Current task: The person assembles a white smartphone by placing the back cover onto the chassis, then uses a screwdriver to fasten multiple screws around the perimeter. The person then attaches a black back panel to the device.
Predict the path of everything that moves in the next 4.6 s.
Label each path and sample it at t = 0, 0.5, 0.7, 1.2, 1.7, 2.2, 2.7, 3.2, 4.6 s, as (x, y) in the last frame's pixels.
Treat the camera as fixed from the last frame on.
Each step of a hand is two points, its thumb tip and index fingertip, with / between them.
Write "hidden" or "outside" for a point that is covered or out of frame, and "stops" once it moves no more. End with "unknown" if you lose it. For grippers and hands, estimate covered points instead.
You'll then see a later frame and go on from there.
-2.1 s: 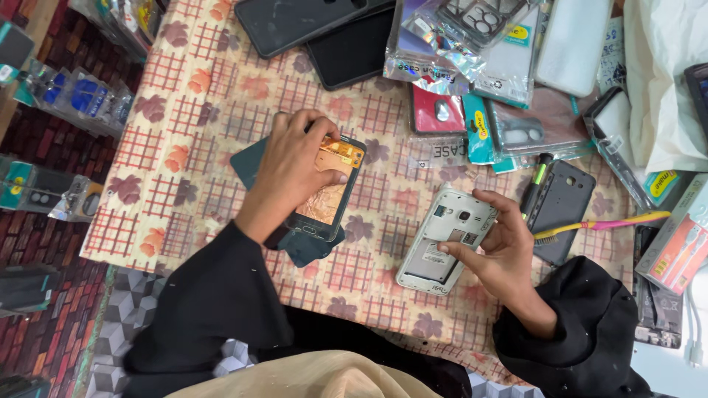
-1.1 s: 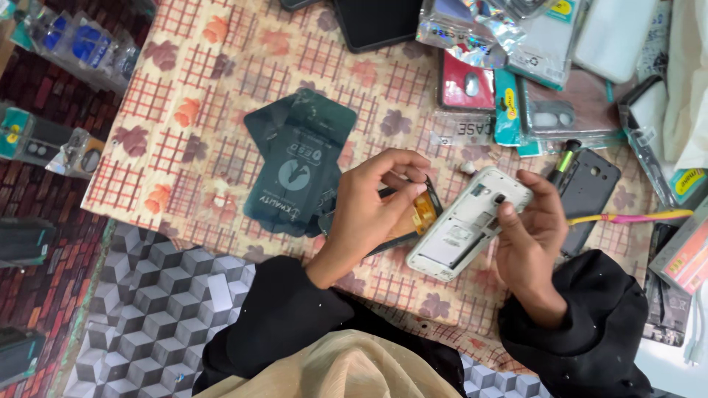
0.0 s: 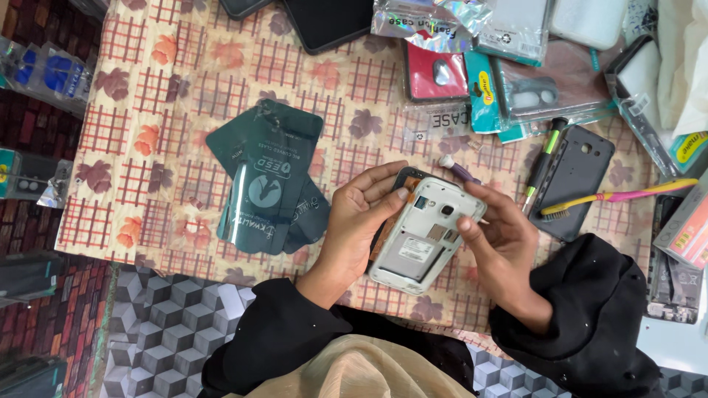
white phone chassis: (426, 235) (427, 246) (428, 246) (423, 244) (433, 244) (426, 246) (427, 239) (420, 233) (444, 240)
copper-backed phone display panel: (396, 216) (403, 215) (400, 217) (398, 216) (398, 227) (393, 231) (388, 234) (387, 225) hidden
left hand: (404, 193)/(407, 165) (406, 199)/(406, 172) (408, 203)/(405, 174) (407, 202)/(406, 174) (409, 205)/(407, 178) (410, 207)/(409, 172) (400, 199)/(407, 177) (393, 193)/(401, 176) (428, 220)/(432, 196)
right hand: (462, 221)/(468, 187) (464, 237)/(478, 203) (466, 234)/(483, 200) (461, 228)/(475, 195) (464, 226)/(476, 194) (456, 221)/(466, 192) (458, 217)/(472, 189) (453, 214)/(470, 187) (459, 226)/(486, 192)

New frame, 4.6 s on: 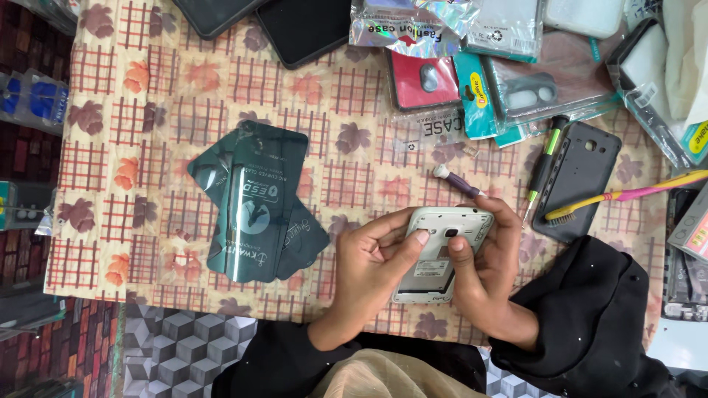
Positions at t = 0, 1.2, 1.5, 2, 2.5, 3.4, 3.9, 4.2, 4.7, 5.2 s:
white phone chassis: (440, 254) (446, 241) (438, 244) (392, 204) (388, 201) (401, 201) (415, 215) (396, 214) (427, 238) (418, 232)
black phone back cover: (576, 181) (576, 181) (576, 181) (576, 181) (603, 162) (499, 207) (474, 218) (427, 215) (424, 226) (423, 231)
yellow and pink toothbrush: (626, 195) (626, 195) (626, 195) (626, 195) (650, 177) (658, 195) stops
left hand: (421, 236)/(425, 208) (416, 259)/(414, 243) (405, 258)/(403, 245) (394, 254)/(396, 236) (382, 251)/(383, 217) (383, 251)/(385, 218) (385, 256)/(399, 230) (379, 261)/(400, 224) (374, 260)/(414, 237) (385, 260)/(400, 228)
right hand: (455, 238)/(481, 200) (477, 229)/(508, 205) (469, 227)/(466, 199) (539, 193)/(540, 153) (616, 147)/(664, 108) (518, 267)/(511, 181) (512, 182)/(524, 152) (452, 158)/(446, 137) (439, 170)/(461, 145) (443, 175)/(472, 149)

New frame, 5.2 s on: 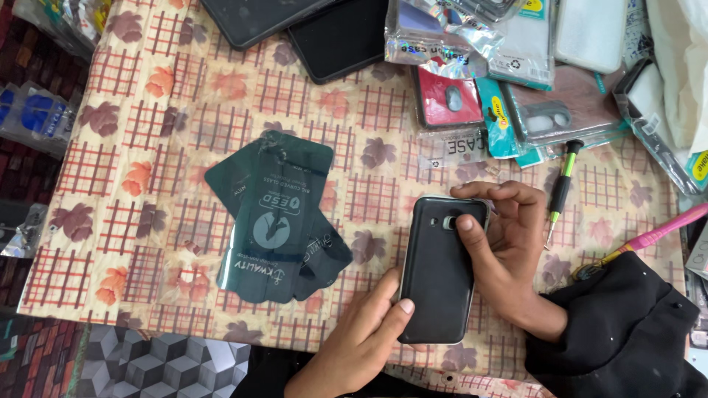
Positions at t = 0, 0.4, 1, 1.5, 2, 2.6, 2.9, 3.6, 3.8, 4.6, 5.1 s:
white phone chassis: (442, 270) (440, 270) (417, 274) (387, 253) (382, 255) (411, 271) (425, 283) (423, 282) (425, 282) (417, 280) (415, 277)
black phone back cover: (441, 270) (444, 271) (420, 277) (392, 256) (387, 252) (412, 266) (427, 279) (429, 279) (431, 279) (421, 277) (419, 275)
left hand: (411, 298)/(420, 266) (419, 301)/(419, 279) (417, 298)/(418, 285) (400, 287)/(401, 263) (390, 300)/(379, 254) (401, 313)/(362, 230) (414, 334)/(361, 228) (437, 325)/(374, 235) (437, 326)/(379, 241) (435, 324)/(373, 244) (437, 327)/(373, 239)
right hand: (465, 216)/(493, 193) (477, 223)/(500, 194) (459, 249)/(432, 211) (439, 280)/(428, 258) (441, 278)/(421, 248) (466, 262)/(432, 249) (473, 265)/(447, 239) (429, 323)/(417, 290) (427, 323)/(404, 278) (425, 305)/(408, 272) (425, 346)/(399, 287)

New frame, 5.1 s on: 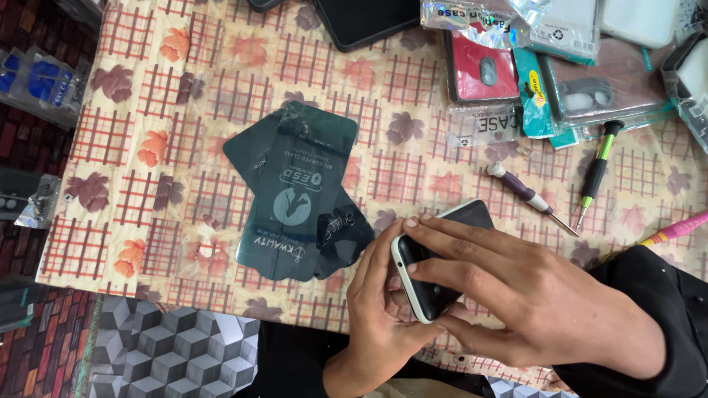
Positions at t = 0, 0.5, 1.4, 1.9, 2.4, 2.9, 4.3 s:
white phone chassis: (445, 261) (447, 256) (447, 274) (458, 287) (461, 287) (458, 286) (430, 303)
black phone back cover: (448, 259) (453, 254) (451, 272) (462, 285) (466, 285) (463, 283) (437, 303)
left hand: (465, 313)/(400, 219) (462, 304)/(404, 220) (453, 324)/(401, 216) (465, 328)/(412, 221) (464, 345)/(416, 228) (459, 338)/(418, 226) (443, 236)/(463, 277)
right hand: (452, 331)/(430, 270) (449, 329)/(437, 300) (454, 313)/(435, 270) (453, 348)/(455, 286) (483, 336)/(470, 294) (468, 354)/(455, 309) (480, 269)/(461, 246)

